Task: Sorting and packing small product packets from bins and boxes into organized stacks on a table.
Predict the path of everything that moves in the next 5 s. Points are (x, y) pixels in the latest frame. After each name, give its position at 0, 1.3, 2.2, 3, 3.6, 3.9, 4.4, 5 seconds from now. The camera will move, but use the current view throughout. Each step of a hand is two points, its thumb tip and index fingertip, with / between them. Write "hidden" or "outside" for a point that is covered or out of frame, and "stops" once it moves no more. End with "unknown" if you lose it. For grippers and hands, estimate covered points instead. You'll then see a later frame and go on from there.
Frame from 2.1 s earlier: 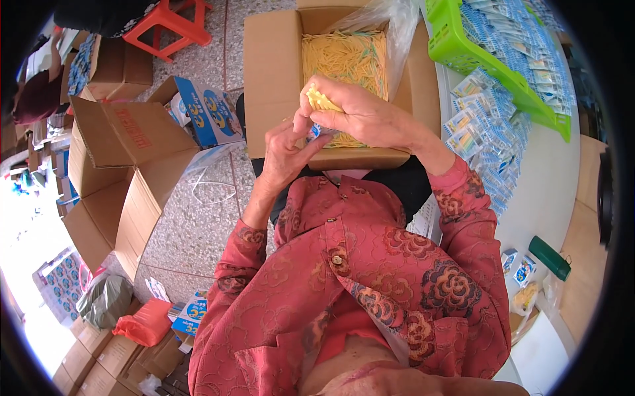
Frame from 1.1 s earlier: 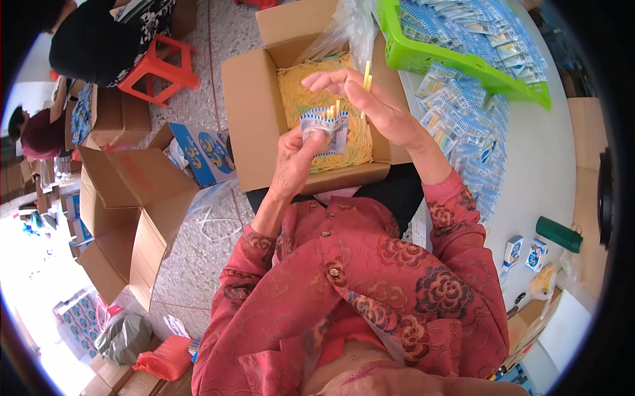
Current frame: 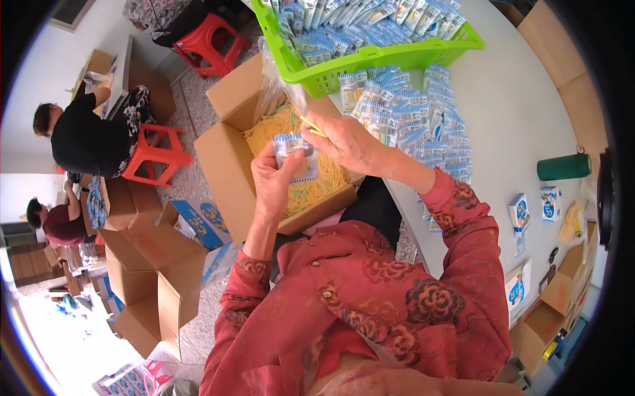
clear packet with blue striped edges: (296, 156) (413, 14) (398, 18) hidden hidden hidden hidden hidden
stack of blue striped packets: (446, 168) (446, 168) (446, 168) (446, 168) (451, 195) (450, 195) (464, 193) (464, 210)
left hand: (295, 151)/(295, 142) (372, 33)/(383, 26) (377, 22)/(390, 18) (398, 197)/(392, 173) (414, 195)/(399, 161) (413, 195)/(398, 163) (425, 218)/(428, 174) (433, 219)/(438, 209)
right hand: (306, 137)/(306, 127) (419, 3)/outside outside (456, 215)/(469, 192) (439, 210)/(467, 180) (439, 209)/(457, 188) (448, 211)/(461, 194) (442, 226)/(460, 203)

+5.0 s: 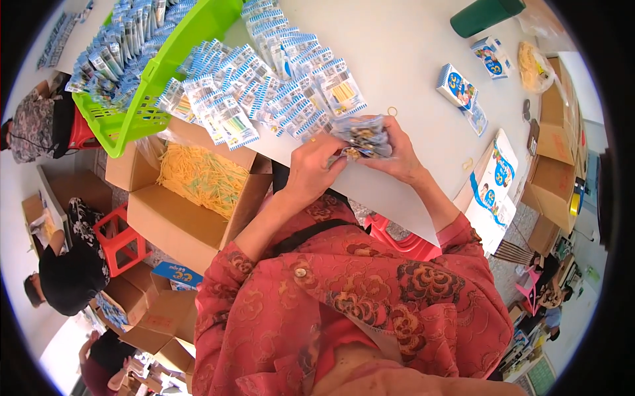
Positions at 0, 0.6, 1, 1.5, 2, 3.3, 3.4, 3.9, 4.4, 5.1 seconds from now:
stack of blue striped packets: (362, 138) (375, 137) (368, 144) (369, 128) (376, 96) outside outside hidden hidden hidden
stack of blue striped packets: (296, 111) (296, 111) (296, 111) (296, 111) (296, 111) (296, 111) (296, 111) (296, 111) (296, 111) (301, 123)
left hand: (343, 159)/(341, 146) (359, 160)/(360, 120) (374, 169)/(364, 113) (365, 161)/(349, 103) (355, 120)/(353, 71) outside outside (184, 4)/outside (284, 115)/(260, 88) (289, 103)/(281, 96)
right hand: (359, 159)/(366, 122) (366, 158)/(371, 122) (363, 165)/(368, 121) (362, 151)/(371, 110) (368, 119)/(372, 80) outside outside (343, 68)/(337, 49) (329, 148)/(336, 112) (330, 146)/(330, 116)

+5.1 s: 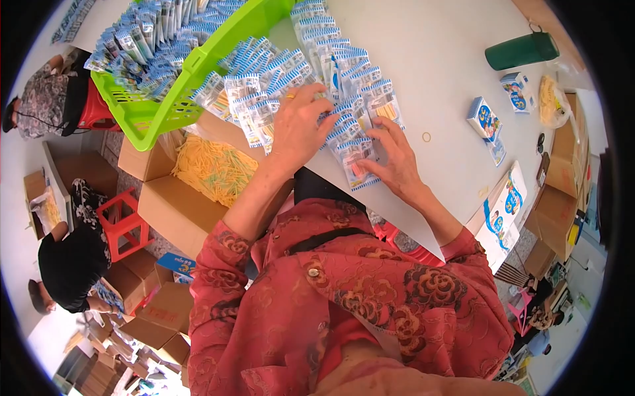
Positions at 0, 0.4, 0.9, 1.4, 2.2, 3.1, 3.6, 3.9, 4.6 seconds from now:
stack of blue striped packets: (349, 142) (355, 141) (391, 169) (369, 162) (373, 166) (359, 73) outside outside outside
left hand: (334, 117)/(326, 108) (350, 147)/(348, 120) (370, 180)/(383, 139) (356, 178)/(353, 136) (365, 165)/(358, 125) (355, 117)/(331, 51) outside outside outside
right hand: (364, 163)/(370, 134) (360, 166)/(376, 121) (366, 179)/(363, 145) (358, 179)/(357, 147) (352, 179)/(353, 144) (361, 100)/(360, 60) outside outside outside

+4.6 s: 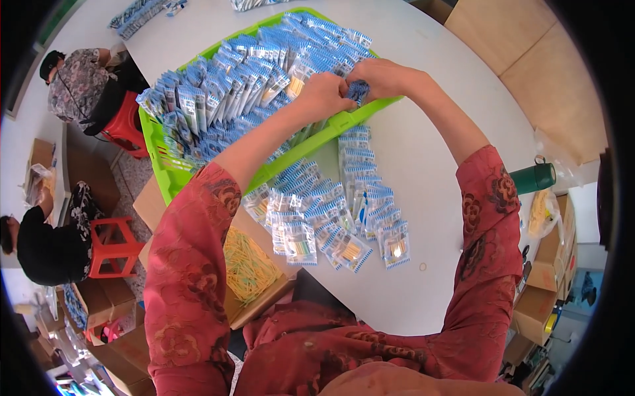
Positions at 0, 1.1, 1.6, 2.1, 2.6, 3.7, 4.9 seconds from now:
stack of blue striped packets: (382, 220) (382, 220) (385, 223) (379, 212) (374, 206) (413, 242) (409, 222)
left hand: (351, 106)/(344, 96) (309, 209)/(314, 195) (355, 171)/(347, 143) (354, 161)/(331, 136) (367, 177)/(348, 154) (400, 251)/(415, 224) (406, 243)/(402, 219)
right hand: (367, 102)/(350, 89) (413, 191)/(413, 165) (386, 237)/(398, 202) (380, 224)/(390, 193) (371, 219)/(373, 196) (395, 247)/(412, 217) (403, 243)/(411, 218)

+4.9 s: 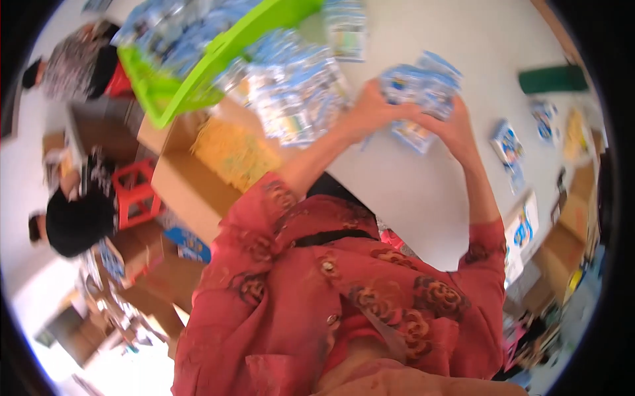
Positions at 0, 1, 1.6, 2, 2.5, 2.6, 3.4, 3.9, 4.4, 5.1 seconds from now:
stack of blue striped packets: (420, 89) (417, 103) (417, 118) (415, 114) (417, 113) (420, 117) outside outside outside outside
left hand: (419, 114)/(413, 90) (420, 130)/(411, 99) (410, 140)/(407, 100) (410, 145)/(401, 90) (410, 133)/(403, 84) (410, 138)/(408, 91) outside (280, 16)/(293, 4) (280, 33)/(287, 26) outside
right hand: (417, 117)/(426, 92) (419, 126)/(429, 115) (410, 141)/(418, 103) (412, 145)/(423, 96) (404, 136)/(414, 93) (404, 140)/(413, 99) outside outside outside outside

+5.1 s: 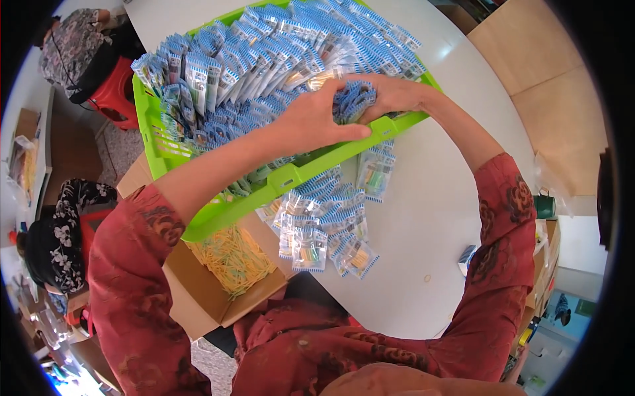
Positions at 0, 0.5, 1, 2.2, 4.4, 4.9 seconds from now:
stack of blue striped packets: (353, 102) (386, 107) (386, 107) hidden hidden hidden
stack of blue striped packets: (375, 172) (375, 172) (375, 172) (378, 162) (314, 127) (323, 121)
left hand: (361, 132)/(340, 88) (355, 120)/(348, 100) (362, 114)/(359, 94) (354, 190)/(349, 189) (281, 146)/(304, 131) (310, 132)/(312, 103)
right hand: (363, 128)/(331, 91) (395, 95)/(374, 68) (410, 147)/(415, 135) (372, 170)/(375, 143) (327, 139)/(310, 109) (340, 132)/(316, 101)

